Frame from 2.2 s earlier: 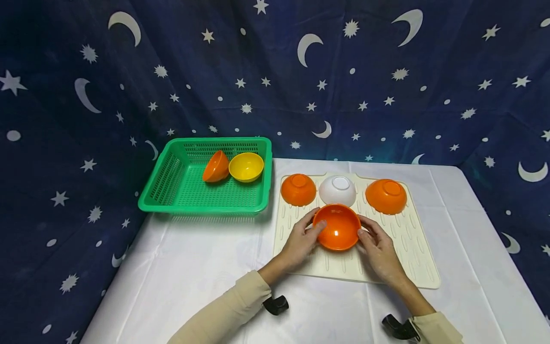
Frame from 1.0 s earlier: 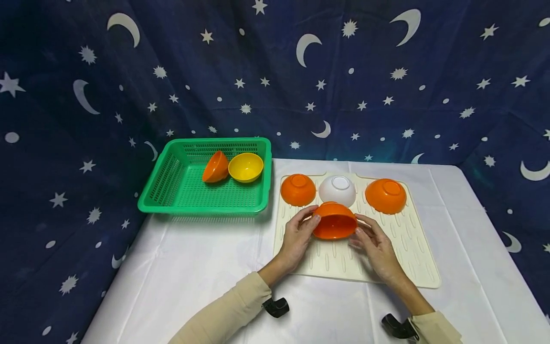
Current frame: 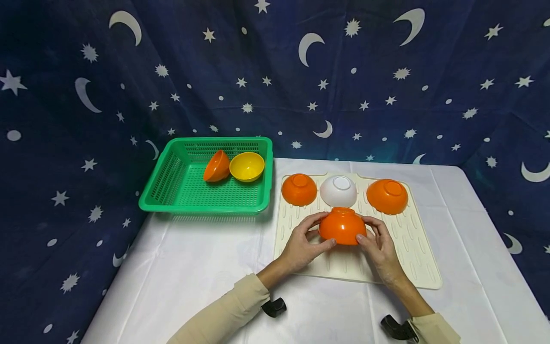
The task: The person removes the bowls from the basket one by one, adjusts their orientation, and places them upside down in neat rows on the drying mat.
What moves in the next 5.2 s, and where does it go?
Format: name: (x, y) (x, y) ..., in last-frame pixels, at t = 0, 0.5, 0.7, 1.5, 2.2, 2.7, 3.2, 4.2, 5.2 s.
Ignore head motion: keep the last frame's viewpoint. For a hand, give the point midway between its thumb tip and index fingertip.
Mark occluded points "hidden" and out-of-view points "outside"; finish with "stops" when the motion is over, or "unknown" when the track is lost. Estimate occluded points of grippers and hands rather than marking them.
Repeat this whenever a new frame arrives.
large orange bowl: (342, 226) (343, 231) (344, 232) (370, 239) (391, 242) (398, 242) stops
left hand: (336, 229) (340, 235) (341, 238) (365, 245) (386, 247) (393, 247) (397, 246) (397, 244) (379, 238)
right hand: (362, 229) (363, 231) (363, 232) (384, 239) (406, 242) (414, 242) (417, 241) (420, 240) (404, 231)

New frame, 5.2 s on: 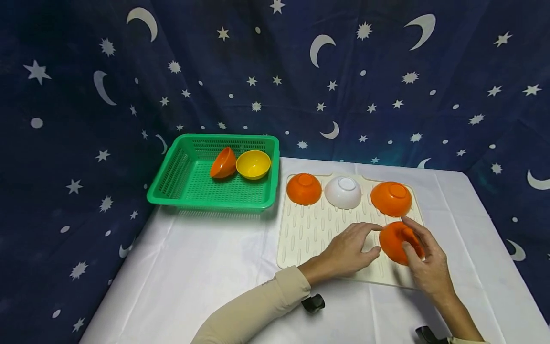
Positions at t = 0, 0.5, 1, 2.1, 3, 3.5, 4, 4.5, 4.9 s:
left hand: (384, 239) (351, 224) (308, 200) (241, 167) (218, 162) (214, 166) stops
right hand: (408, 232) (406, 233) (429, 228) (438, 243) (434, 243) stops

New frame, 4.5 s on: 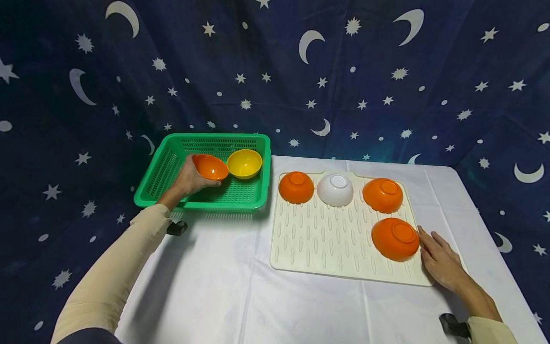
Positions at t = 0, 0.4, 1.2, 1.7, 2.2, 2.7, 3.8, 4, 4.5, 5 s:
light orange bowl: (210, 168) (209, 167) (220, 168) (231, 172) (242, 179) (254, 187) (281, 205) (285, 211) (297, 220) (308, 233)
left hand: (207, 167) (208, 167) (219, 167) (229, 173) (240, 180) (252, 188) (279, 207) (283, 212) (295, 222) (305, 233)
right hand: (423, 240) (423, 240) (422, 240) (423, 240) (423, 240) (422, 242) (423, 241) (430, 236) (399, 225) (342, 235)

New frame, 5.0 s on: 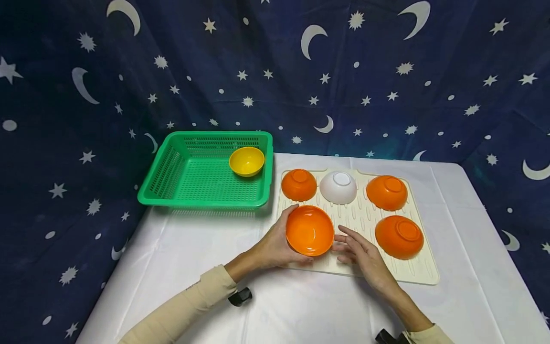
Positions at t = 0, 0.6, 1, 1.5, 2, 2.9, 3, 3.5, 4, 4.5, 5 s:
light orange bowl: (309, 231) (312, 235) (315, 235) (314, 230) (317, 228) (322, 232) (323, 233) (329, 231) (339, 231) (341, 229) (342, 227)
left hand: (308, 231) (310, 236) (309, 228) (300, 214) (306, 220) (316, 230) (318, 231) (325, 230) (333, 231) stops
right hand: (345, 233) (334, 230) (332, 230) (335, 226) (342, 228) (338, 233) (338, 234) (343, 231) (351, 232) stops

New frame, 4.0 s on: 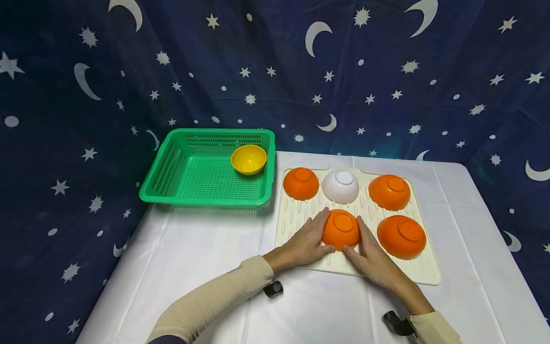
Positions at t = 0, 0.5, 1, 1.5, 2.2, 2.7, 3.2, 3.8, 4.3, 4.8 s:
left hand: (335, 230) (337, 228) (338, 228) (337, 232) (339, 227) (332, 231) (329, 235) (325, 237) (317, 228) (296, 206)
right hand: (353, 231) (356, 232) (357, 231) (356, 236) (372, 223) (424, 194) (421, 208) stops

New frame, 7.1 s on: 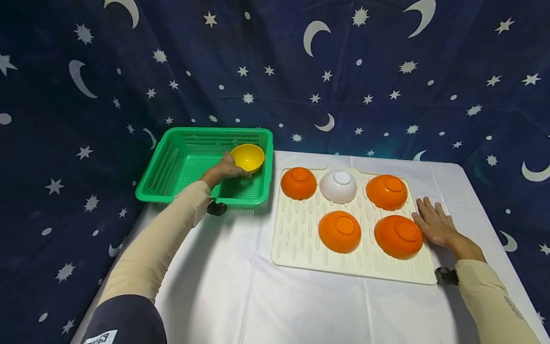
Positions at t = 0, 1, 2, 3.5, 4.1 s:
yellow bowl: (247, 159) (248, 158) (249, 158) (247, 169) (245, 176)
left hand: (240, 163) (242, 156) (245, 160) (243, 170) (243, 176)

